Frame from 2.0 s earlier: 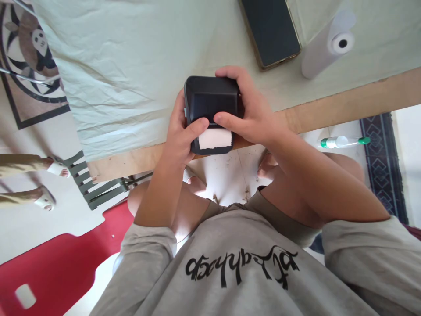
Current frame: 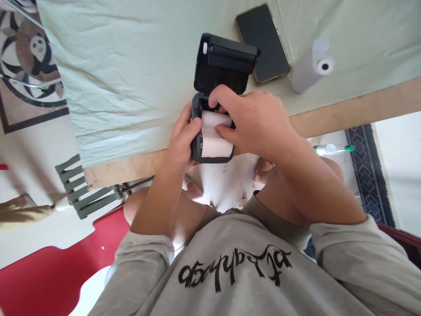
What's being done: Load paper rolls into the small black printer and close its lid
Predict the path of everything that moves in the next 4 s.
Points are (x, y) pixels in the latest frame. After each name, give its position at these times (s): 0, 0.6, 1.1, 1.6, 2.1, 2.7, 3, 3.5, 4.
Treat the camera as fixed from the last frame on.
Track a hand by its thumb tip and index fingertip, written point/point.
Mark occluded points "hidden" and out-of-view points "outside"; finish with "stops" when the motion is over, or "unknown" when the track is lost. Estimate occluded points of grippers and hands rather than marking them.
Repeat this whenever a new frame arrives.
thin white paper roll with wide core: (216, 123) (274, 87) (264, 93) stops
white paper roll with narrow core: (310, 71) (310, 71) (310, 71) (326, 59) (348, 48) (259, 85) (215, 103) (213, 116) (215, 128)
left hand: (199, 115)/(207, 102) (193, 107)/(204, 100) (194, 107)/(205, 101) (194, 106)/(207, 101) (195, 108)/(206, 103) (197, 110)/(207, 101) (196, 108)/(205, 100) (191, 111)/(202, 104) (215, 136)/(197, 93)
right hand: (226, 125)/(215, 109) (256, 95)/(265, 90) (326, 73)/(344, 41) (329, 73)/(368, 15) (364, 38)/(324, 16) (245, 103)/(248, 47) (225, 114)/(190, 80) (226, 115)/(222, 122) (254, 84)/(253, 34)

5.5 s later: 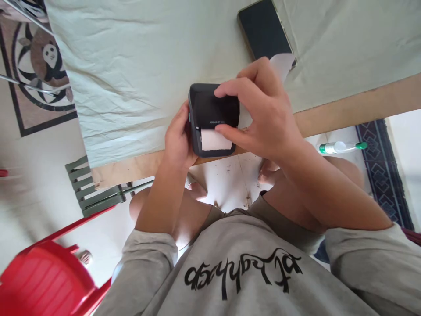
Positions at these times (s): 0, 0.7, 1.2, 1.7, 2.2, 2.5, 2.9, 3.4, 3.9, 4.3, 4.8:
thin white paper roll with wide core: (280, 68) (280, 68) (280, 68) (280, 68) (261, 92) (255, 87) (258, 92) (262, 95) (279, 77) (216, 107) (206, 127)
white paper roll with narrow core: (216, 139) (218, 120) (286, 87) (338, 61) (333, 68) stops
left hand: (185, 102)/(202, 101) (197, 108)/(208, 100) (195, 106)/(208, 103) (197, 104)/(211, 103) (194, 105)/(210, 105) (195, 106)/(208, 102) (196, 106)/(210, 103) (197, 105)/(209, 101) (199, 106)/(208, 101) (203, 113)/(207, 102) (209, 124)/(207, 104)
right hand: (220, 122)/(216, 99) (226, 117)/(221, 110) unknown

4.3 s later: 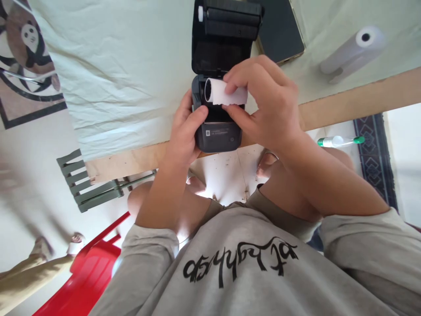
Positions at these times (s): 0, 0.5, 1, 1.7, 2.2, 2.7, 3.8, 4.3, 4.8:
thin white paper roll with wide core: (225, 91) (214, 115) (225, 133) (223, 137) (223, 137) (223, 137) (220, 135) (220, 102) (222, 105)
left hand: (206, 102)/(210, 90) (213, 113)/(210, 93) (225, 127)/(202, 78) (217, 121)/(207, 87) (217, 116)/(209, 87) (217, 117)/(208, 86) (188, 90)/(206, 86) (199, 93)/(207, 82) (205, 95)/(212, 85)
right hand: (233, 107)/(225, 101) (221, 141)/(222, 136) (271, 66)/(263, 34) (225, 120)/(221, 78) (224, 121)/(220, 78) (224, 120)/(220, 78) (222, 124)/(219, 73) (257, 65)/(249, 56) (227, 107)/(224, 103)

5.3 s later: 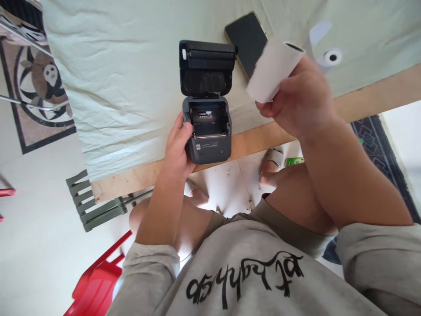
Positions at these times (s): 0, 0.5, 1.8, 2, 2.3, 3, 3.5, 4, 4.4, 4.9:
thin white paper roll with wide core: (276, 72) (263, 96) (243, 87) stops
white paper roll with narrow core: (325, 56) (325, 56) (318, 61) (328, 53) (319, 69) (317, 63) (214, 119) (209, 123) (211, 133) (211, 155)
left hand: (189, 118)/(199, 110) (187, 120)/(199, 111) (188, 119)/(199, 110) (191, 118)/(199, 110) (191, 118)/(200, 111) (191, 119)/(201, 111) (191, 121)/(201, 111) (189, 121)/(200, 113) (208, 140)/(196, 111) (205, 141)/(197, 112)
right hand: (271, 87)/(266, 66) (247, 108)/(250, 97) (307, 80)/(319, 51) (319, 72)/(344, 30) (313, 63)/(323, 45) (316, 59)/(309, 44) (224, 127)/(206, 112) (219, 124)/(218, 131) (228, 119)/(227, 108) (217, 137)/(208, 111)

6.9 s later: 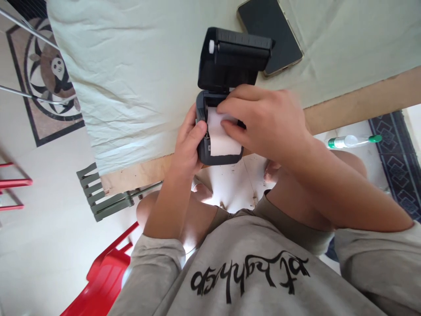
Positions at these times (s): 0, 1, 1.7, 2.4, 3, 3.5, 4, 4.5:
thin white paper roll with wide core: (258, 69) (258, 69) (258, 69) (267, 86) (277, 86) (219, 107) (219, 126) (224, 130)
white paper roll with narrow core: (223, 123) (348, 48) (343, 49) (336, 50) stops
left hand: (204, 117)/(213, 103) (202, 115)/(212, 105) (197, 115)/(209, 103) (187, 114)/(201, 107) (198, 112)/(207, 102) (197, 112)/(207, 103) (201, 116)/(205, 96) (221, 135)/(207, 98)
right hand: (230, 119)/(228, 117) (314, 67)/(333, 46) (301, 76)/(306, 47) (268, 86)/(260, 81) (263, 83)/(267, 70) (232, 116)/(203, 84) (229, 133)/(227, 135) (294, 50)/(275, 32)

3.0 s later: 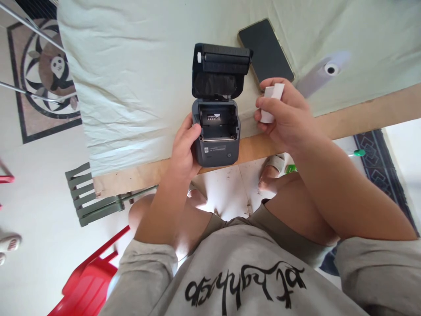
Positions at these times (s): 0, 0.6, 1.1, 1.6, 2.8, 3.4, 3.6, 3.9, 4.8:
thin white paper roll with wide core: (272, 103) (219, 118) (220, 134) (223, 137) (220, 154) (223, 134) (222, 131) (222, 131) (293, 86)
left hand: (199, 121)/(208, 112) (198, 121)/(208, 113) (202, 125)/(206, 107) (220, 143)/(208, 108) (192, 117)/(209, 115) (200, 121)/(214, 114) (203, 123)/(213, 111) stops
right hand: (259, 99)/(263, 88) (230, 127)/(206, 97) (227, 141)/(225, 143) (286, 74)/(270, 58) (226, 151)/(222, 111) (245, 116)/(248, 113) (252, 103)/(254, 107) (228, 124)/(222, 121) (295, 85)/(286, 81)

